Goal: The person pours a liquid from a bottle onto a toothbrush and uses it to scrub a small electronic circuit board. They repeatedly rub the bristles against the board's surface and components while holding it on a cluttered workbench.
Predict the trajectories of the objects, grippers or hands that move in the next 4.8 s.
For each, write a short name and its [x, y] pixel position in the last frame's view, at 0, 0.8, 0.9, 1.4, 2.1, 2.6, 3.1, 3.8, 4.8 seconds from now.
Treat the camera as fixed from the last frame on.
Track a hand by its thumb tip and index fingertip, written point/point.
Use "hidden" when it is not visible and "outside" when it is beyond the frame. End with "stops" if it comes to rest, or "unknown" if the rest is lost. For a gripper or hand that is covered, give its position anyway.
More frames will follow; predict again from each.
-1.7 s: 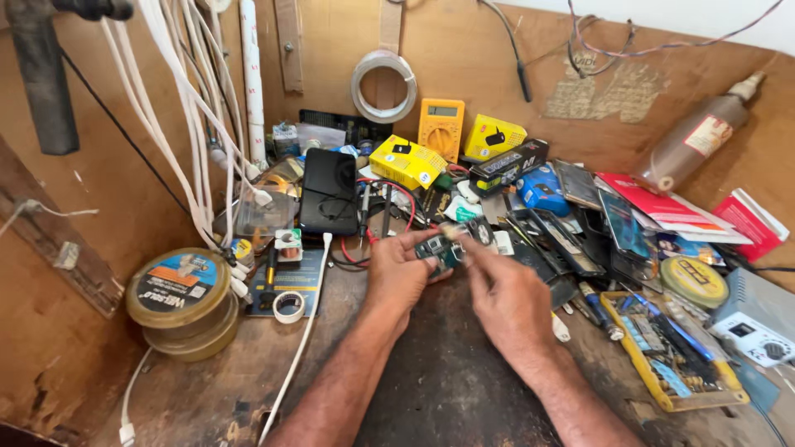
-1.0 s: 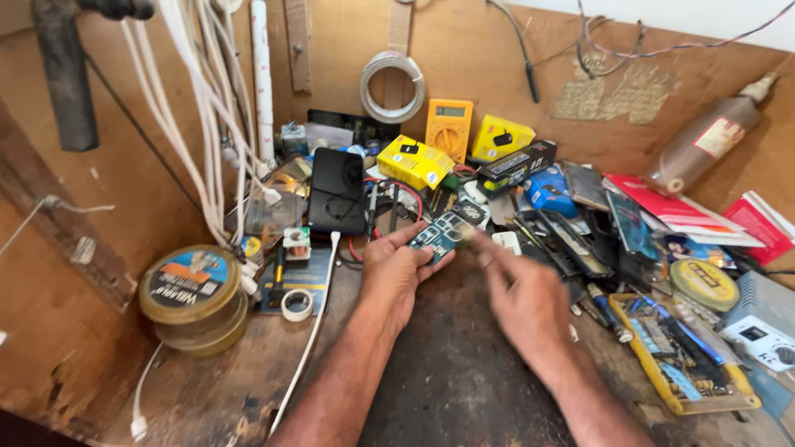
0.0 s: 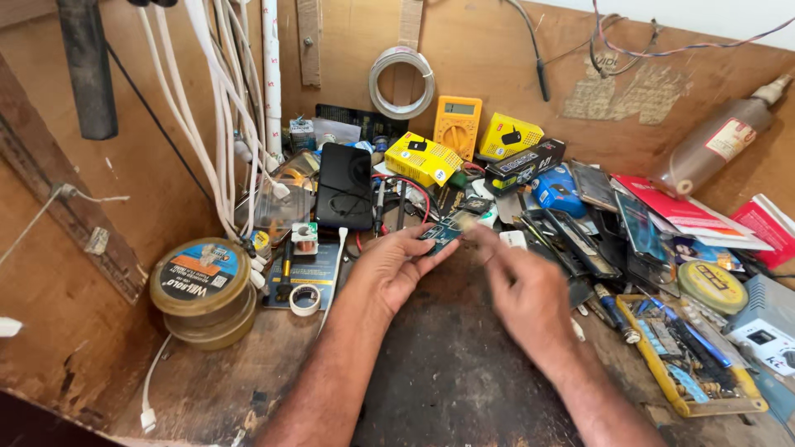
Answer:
small green circuit board: [447, 231] [453, 236] [461, 229] [464, 230] [459, 235] [458, 239] [453, 228] [451, 227] [459, 216]
green and white toothbrush: [484, 241] [485, 236] [468, 247] [469, 245] [482, 239] [487, 239] [479, 250] [484, 247] [512, 233]
left hand: [430, 241]/[438, 225] [442, 251]/[445, 224] [443, 249]/[443, 222] [446, 253]/[450, 223] [447, 250]/[452, 226] [445, 251]/[450, 227] [438, 249]/[440, 222] [437, 245]/[438, 220] [442, 237]/[444, 213]
right hand: [489, 259]/[476, 227] [487, 245]/[477, 219] [472, 264]/[457, 230] [473, 258]/[462, 229] [484, 251]/[475, 224] [483, 245]/[475, 218] [482, 263]/[474, 234] [485, 263]/[473, 233] [512, 240]/[517, 217]

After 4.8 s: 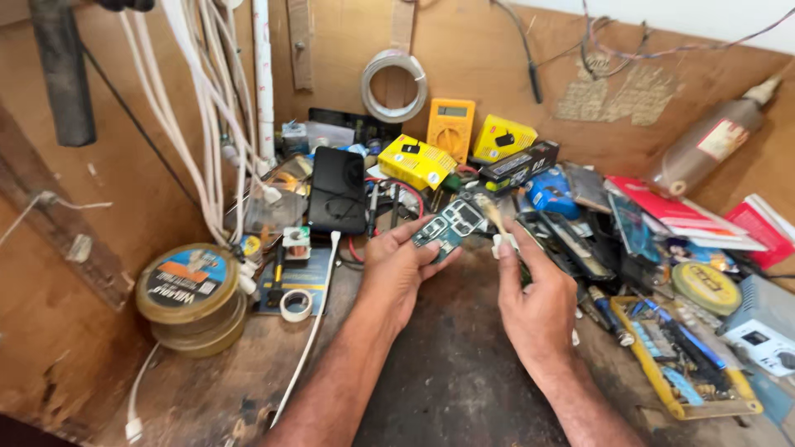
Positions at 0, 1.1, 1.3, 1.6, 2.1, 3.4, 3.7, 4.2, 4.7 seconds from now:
small green circuit board: [455, 223] [488, 261] [486, 253] [451, 231] [435, 212] [417, 210] stops
green and white toothbrush: [507, 240] [539, 235] [552, 231] [521, 232] [468, 261] [460, 269] [468, 261] [461, 265] [453, 263]
left hand: [437, 244]/[439, 220] [461, 235]/[494, 256] [463, 234]/[491, 249] [435, 225]/[459, 222] [425, 219]/[441, 203] [403, 213]/[417, 200] [405, 213]/[417, 201] [404, 213]/[415, 205] [411, 215]/[422, 204]
right hand: [507, 248]/[512, 224] [518, 237]/[512, 226] [538, 230]/[529, 224] [521, 242]/[514, 228] [464, 270]/[456, 239] [459, 282]/[447, 249] [465, 272]/[458, 237] [458, 276]/[448, 242] [449, 274]/[442, 242]

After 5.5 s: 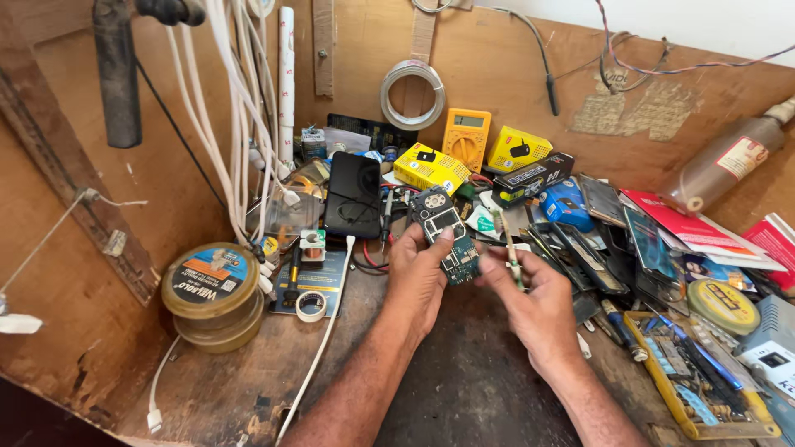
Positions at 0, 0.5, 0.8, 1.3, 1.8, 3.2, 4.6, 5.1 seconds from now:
small green circuit board: [446, 235] [485, 260] [488, 268] [470, 259] [456, 258] [462, 260] [458, 255] [465, 250]
green and white toothbrush: [511, 251] [559, 245] [553, 243] [499, 251] [481, 258] [492, 256] [494, 259] [516, 249]
left hand: [449, 230]/[450, 222] [481, 277]/[462, 226] [489, 293]/[474, 252] [473, 279]/[465, 251] [469, 272]/[455, 247] [471, 275]/[459, 246] [471, 271]/[455, 243] [471, 268]/[454, 240]
right hand: [486, 264]/[485, 252] [522, 253]/[535, 236] [516, 252]/[528, 232] [503, 259]/[502, 239] [484, 275]/[474, 243] [497, 270]/[485, 245] [495, 268]/[485, 242] [514, 254]/[509, 229]

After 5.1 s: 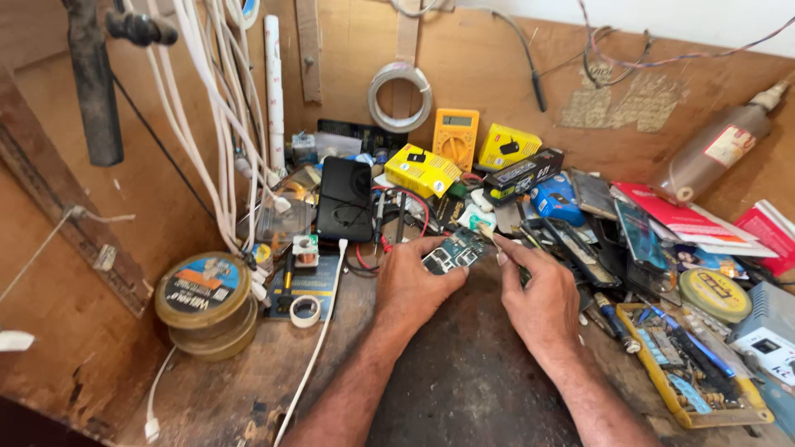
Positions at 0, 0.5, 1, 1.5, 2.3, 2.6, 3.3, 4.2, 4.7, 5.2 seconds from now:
small green circuit board: [455, 252] [453, 260] [457, 258] [455, 263] [455, 258] [453, 259] [452, 256] [445, 250] [435, 238] [447, 281]
green and white toothbrush: [504, 250] [484, 259] [490, 256] [478, 258] [472, 270] [488, 257] [494, 259] [495, 262] [505, 264] [476, 266]
left hand: [461, 269]/[445, 243] [464, 275]/[447, 243] [477, 281]/[448, 240] [464, 278]/[448, 240] [466, 271]/[452, 249] [464, 276]/[445, 244] [464, 274]/[444, 242] [460, 266]/[437, 239] [454, 250]/[430, 229] [439, 254]/[446, 238]
right hand: [503, 254]/[496, 230] [490, 271]/[482, 248] [492, 259]/[488, 238] [482, 270]/[472, 244] [475, 281]/[467, 256] [489, 265]/[480, 243] [494, 268]/[488, 244] [497, 272]/[490, 249] [506, 273]/[502, 251] [478, 277]/[473, 256]

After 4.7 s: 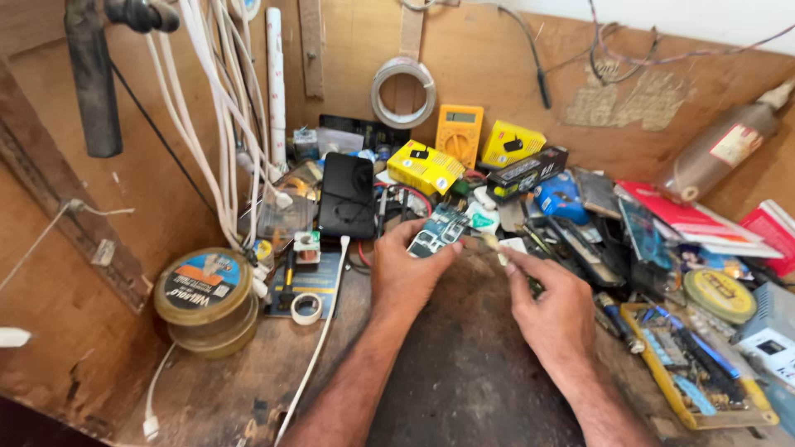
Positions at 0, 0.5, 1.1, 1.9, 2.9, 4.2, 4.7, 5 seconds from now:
small green circuit board: [439, 232] [450, 276] [450, 279] [447, 280] [444, 272] [438, 255] [445, 246] [453, 229]
green and white toothbrush: [509, 260] [480, 261] [479, 265] [499, 261] [478, 278] [504, 254] [520, 246] [519, 245]
left hand: [458, 245]/[434, 223] [443, 249]/[450, 232] [442, 253]/[456, 236] [441, 255]/[455, 240] [432, 247]/[441, 232] [419, 235]/[423, 219] [446, 247]/[454, 229] [452, 260]/[445, 214]
right hand: [511, 268]/[507, 246] [482, 272]/[477, 251] [490, 278]/[476, 254] [505, 270]/[489, 246] [491, 294]/[466, 262] [505, 259]/[507, 238] [522, 254]/[527, 231] [518, 252]/[520, 230]

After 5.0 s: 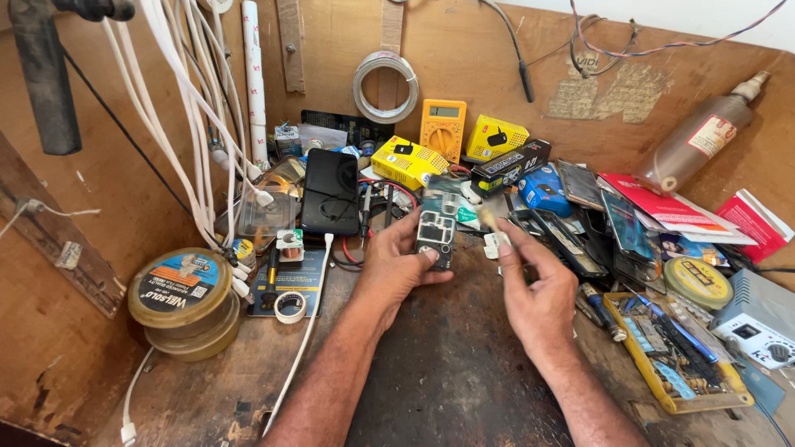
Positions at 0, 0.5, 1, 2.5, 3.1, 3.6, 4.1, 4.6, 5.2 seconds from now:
small green circuit board: [437, 223] [455, 238] [454, 245] [455, 243] [445, 234] stops
green and white toothbrush: [502, 237] [470, 257] [477, 244] [476, 251] [480, 263] [481, 254] [478, 259] [471, 262] [474, 255]
left hand: [436, 255]/[428, 209] [439, 255]/[444, 230] [439, 260]/[446, 241] [437, 256]/[445, 239] [431, 251]/[437, 235] [428, 248]/[434, 235] [427, 252]/[434, 233] [425, 249]/[432, 231] [429, 251]/[437, 235]
right hand: [501, 244]/[503, 222] [474, 265]/[460, 240] [481, 252]/[470, 229] [477, 261]/[467, 237] [480, 272]/[469, 249] [482, 262]/[472, 236] [475, 268]/[467, 252] [476, 273]/[465, 248] [476, 267]/[463, 244]

